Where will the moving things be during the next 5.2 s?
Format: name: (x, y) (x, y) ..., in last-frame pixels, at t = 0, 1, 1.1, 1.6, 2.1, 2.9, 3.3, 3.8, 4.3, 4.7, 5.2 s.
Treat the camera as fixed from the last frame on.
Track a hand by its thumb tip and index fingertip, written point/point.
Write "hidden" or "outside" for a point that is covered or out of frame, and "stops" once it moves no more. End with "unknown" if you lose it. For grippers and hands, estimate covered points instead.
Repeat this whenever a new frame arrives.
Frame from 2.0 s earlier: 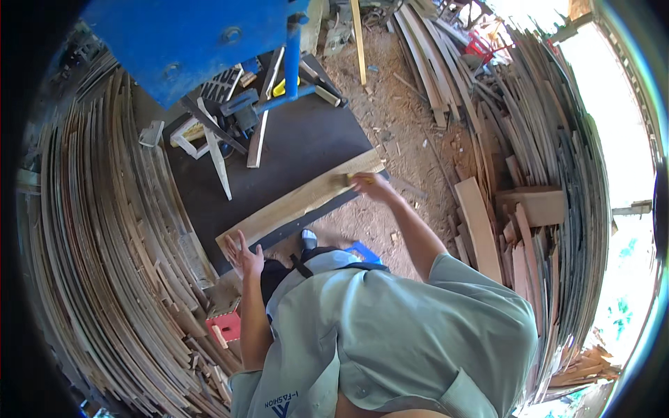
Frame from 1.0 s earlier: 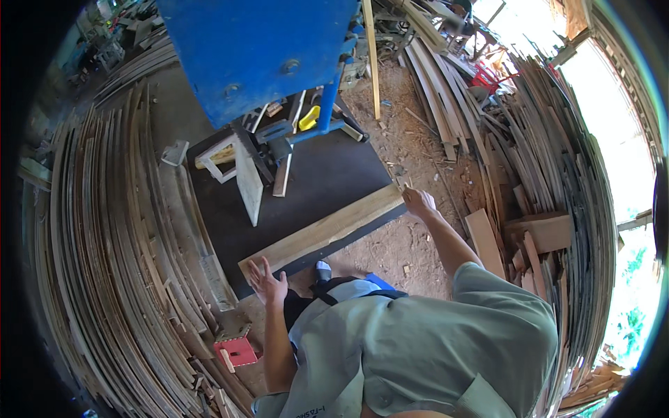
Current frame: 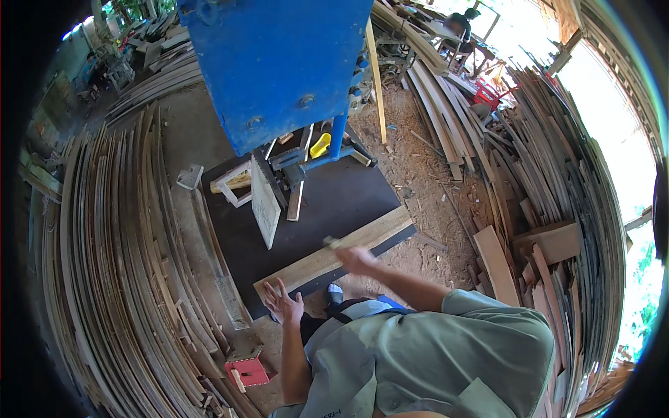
yellow-handled paintbrush: (337, 247) (348, 252) (356, 247) (357, 244) (402, 209) (389, 227) (378, 228) (335, 275) (416, 204) (312, 281) (409, 203)
right hand: (340, 259)/(339, 258) (349, 259)/(343, 259) (357, 250)/(351, 251) (356, 251)/(355, 251) (392, 215)/(393, 215) (384, 238)/(383, 236) (382, 233)/(379, 230) (335, 276)/(332, 273) (407, 206)/(411, 208) (312, 281)/(311, 279) (397, 210)/(398, 209)

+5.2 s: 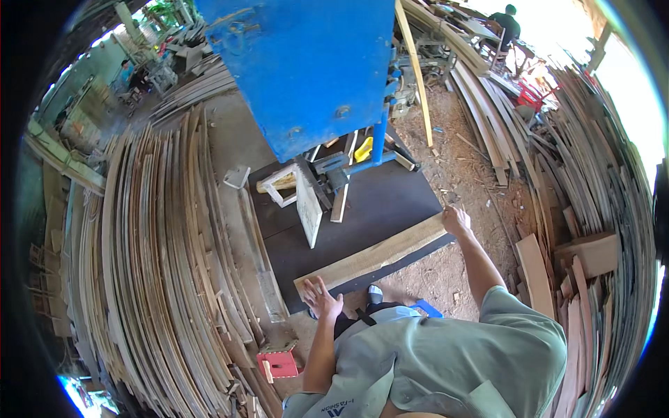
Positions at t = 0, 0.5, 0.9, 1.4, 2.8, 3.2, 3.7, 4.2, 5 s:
yellow-handled paintbrush: (452, 209) (352, 278) (455, 212) (380, 261) (392, 259) (446, 221) (379, 274) (420, 232) (434, 224)
right hand: (440, 215)/(441, 214) (354, 280)/(349, 275) (446, 221)/(446, 221) (381, 265)/(375, 262) (392, 265)/(388, 260) (439, 223)/(437, 222) (378, 271)/(374, 272) (415, 235)/(412, 233) (425, 228)/(427, 230)

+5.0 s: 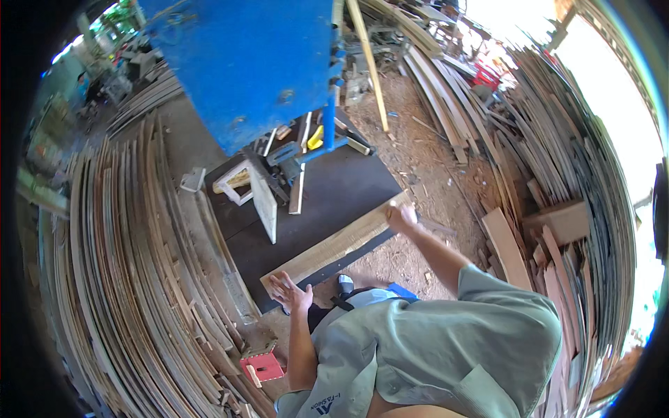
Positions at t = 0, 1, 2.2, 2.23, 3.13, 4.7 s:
yellow-handled paintbrush: (394, 209) (343, 242) (357, 227) (369, 217) (357, 245) (281, 266)
right hand: (385, 214)/(388, 215) (342, 247)/(341, 244) (359, 226)/(360, 224) (367, 216)/(369, 216) (356, 245)/(355, 244) (284, 269)/(287, 269)

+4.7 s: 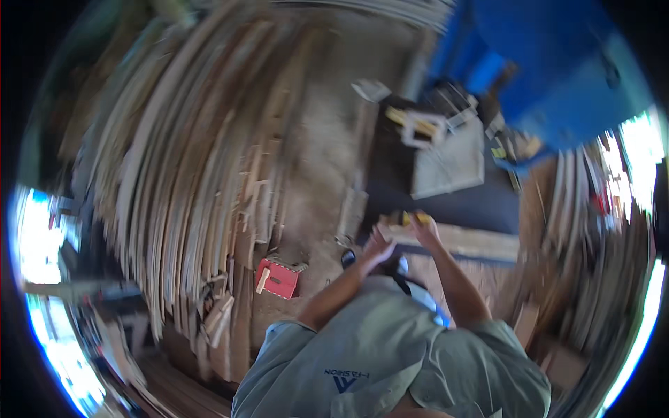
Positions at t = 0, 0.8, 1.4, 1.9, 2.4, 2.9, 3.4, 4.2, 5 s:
yellow-handled paintbrush: (411, 218) (478, 256) (460, 236) (449, 247) (434, 237) (464, 245) stops
left hand: (398, 242)/(385, 226) (401, 255)/(383, 227) (404, 247)/(380, 227) (410, 228)/(389, 224) (411, 198)/(395, 194) (397, 155)/(390, 152) (413, 153)/(411, 151) (415, 158)/(411, 159) (401, 139)/(404, 138)
right hand: (412, 223)/(412, 224) (482, 253)/(476, 255) (461, 232)/(457, 236) (451, 248)/(447, 249) (432, 238)/(428, 238) (467, 246)/(464, 246) stops

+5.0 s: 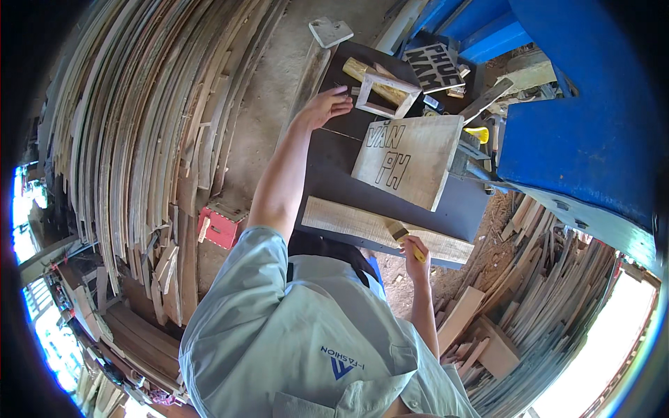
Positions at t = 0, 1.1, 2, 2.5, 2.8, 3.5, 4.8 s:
left hand: (343, 96)/(348, 94) (338, 78)/(330, 78) (344, 89)/(333, 89) (327, 75)/(328, 80) (327, 74)/(330, 79) (340, 102)/(336, 99) (323, 88)/(320, 88)

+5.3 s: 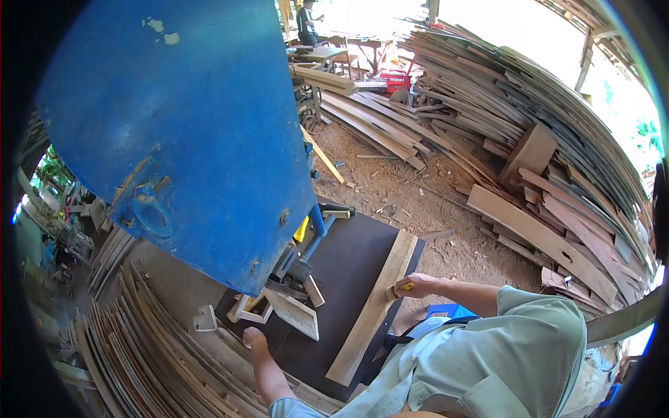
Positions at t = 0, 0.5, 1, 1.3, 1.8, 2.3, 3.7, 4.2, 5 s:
left hand: (255, 333)/(251, 334) (250, 333)/(246, 333) (246, 314)/(254, 319) (241, 337)/(244, 335) (258, 331)/(254, 335) (256, 338)/(254, 340) (263, 312)/(265, 316) (241, 331)/(245, 331) (237, 323)/(237, 318)

